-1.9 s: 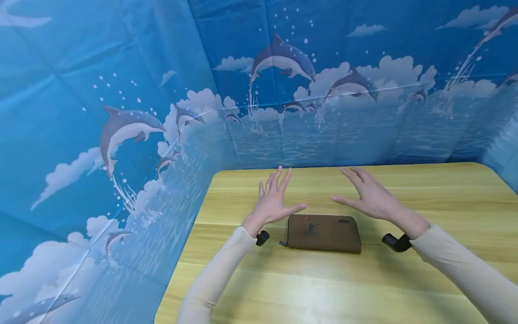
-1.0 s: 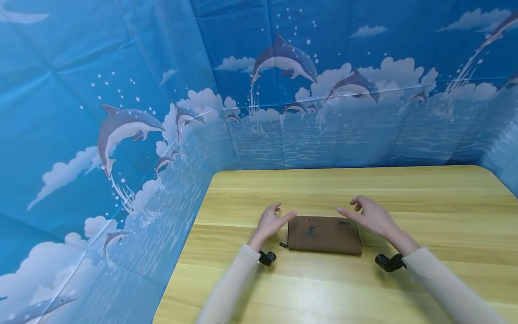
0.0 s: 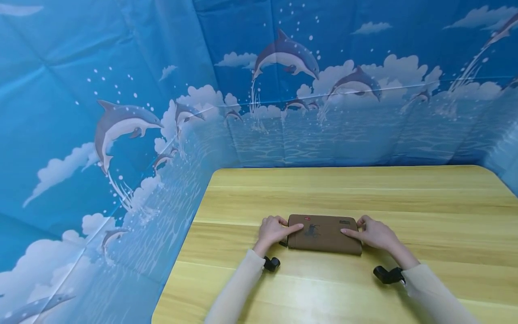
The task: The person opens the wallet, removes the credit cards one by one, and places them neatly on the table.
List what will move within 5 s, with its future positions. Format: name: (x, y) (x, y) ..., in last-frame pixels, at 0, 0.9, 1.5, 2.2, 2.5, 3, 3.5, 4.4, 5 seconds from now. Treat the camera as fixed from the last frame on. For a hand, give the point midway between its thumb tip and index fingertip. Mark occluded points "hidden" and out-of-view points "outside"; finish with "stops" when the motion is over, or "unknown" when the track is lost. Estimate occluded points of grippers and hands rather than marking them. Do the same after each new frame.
left hand: (302, 227) (303, 230) (302, 229) (299, 231) (298, 241) (294, 251) (294, 253) (293, 250) (294, 247)
right hand: (358, 229) (359, 234) (359, 233) (358, 238) (358, 238) (359, 240) stops

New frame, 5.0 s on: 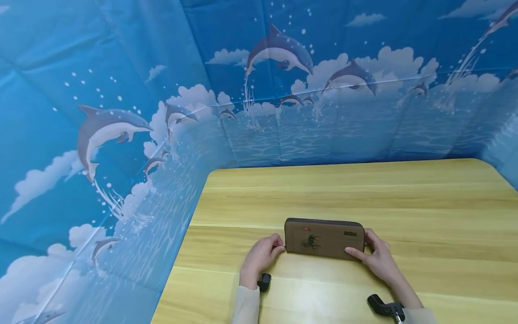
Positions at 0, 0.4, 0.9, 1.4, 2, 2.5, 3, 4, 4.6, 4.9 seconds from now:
left hand: (292, 248) (290, 244) (287, 248) (286, 250) (285, 248) (285, 244) (284, 242) (283, 237) (283, 230) (284, 226)

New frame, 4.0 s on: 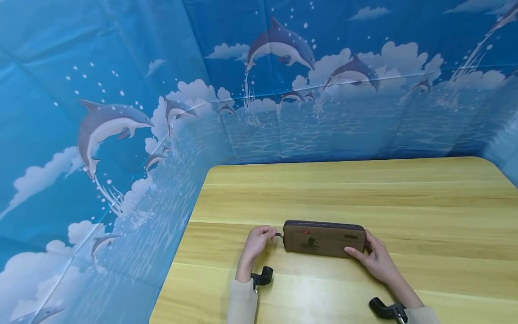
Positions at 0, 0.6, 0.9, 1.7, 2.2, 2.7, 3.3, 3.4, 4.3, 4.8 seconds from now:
left hand: (283, 235) (283, 228) (284, 223) (291, 225) (293, 225) (301, 225) (302, 225) (302, 225) (310, 226) (320, 228)

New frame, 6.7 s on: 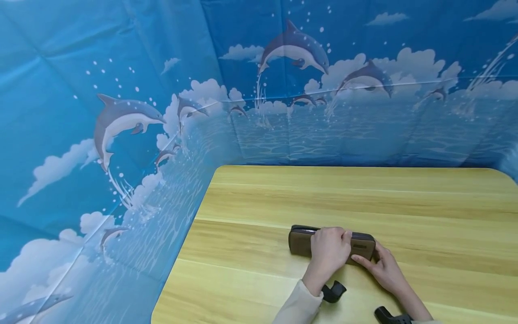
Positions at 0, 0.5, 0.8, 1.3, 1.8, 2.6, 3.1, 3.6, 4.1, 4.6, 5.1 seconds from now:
left hand: (354, 240) (359, 243) (357, 243) (348, 241) (325, 234) (318, 241) (318, 244) stops

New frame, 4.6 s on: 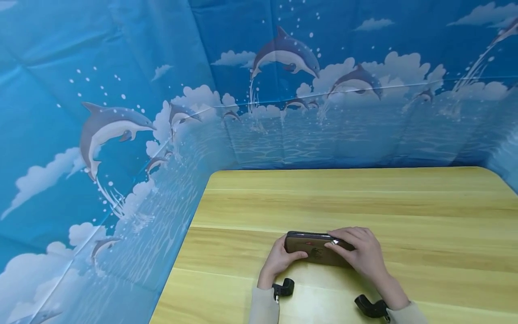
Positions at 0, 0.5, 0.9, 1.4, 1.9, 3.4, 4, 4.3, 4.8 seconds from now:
right hand: (336, 240) (346, 234) (354, 231) (358, 232) (369, 232) (382, 246) (382, 256) (382, 258) (380, 262)

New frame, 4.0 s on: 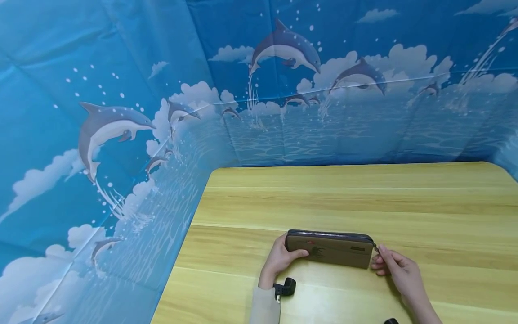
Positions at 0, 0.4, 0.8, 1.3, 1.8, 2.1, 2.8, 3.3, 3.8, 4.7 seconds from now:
right hand: (384, 255) (384, 257) (382, 261) (385, 268) (386, 272) (390, 272) (389, 272) (383, 246) (374, 242) (372, 241)

